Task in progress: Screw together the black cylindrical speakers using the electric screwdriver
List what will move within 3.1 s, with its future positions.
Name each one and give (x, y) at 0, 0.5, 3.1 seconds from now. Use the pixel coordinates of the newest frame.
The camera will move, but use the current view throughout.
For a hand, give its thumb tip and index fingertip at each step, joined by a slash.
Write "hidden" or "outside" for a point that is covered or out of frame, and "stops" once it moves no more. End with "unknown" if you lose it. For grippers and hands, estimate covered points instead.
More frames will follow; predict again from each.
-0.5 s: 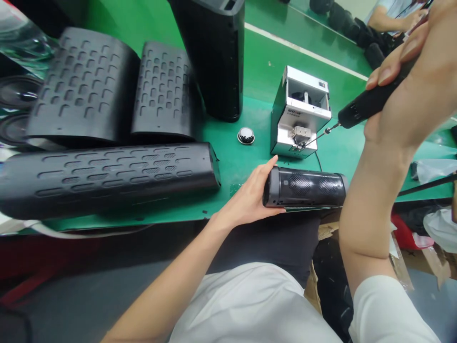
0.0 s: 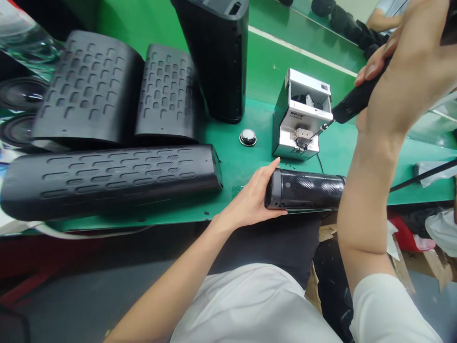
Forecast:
left hand: (287, 214)/(280, 157) (286, 212)/(281, 158) (289, 148)/(286, 164)

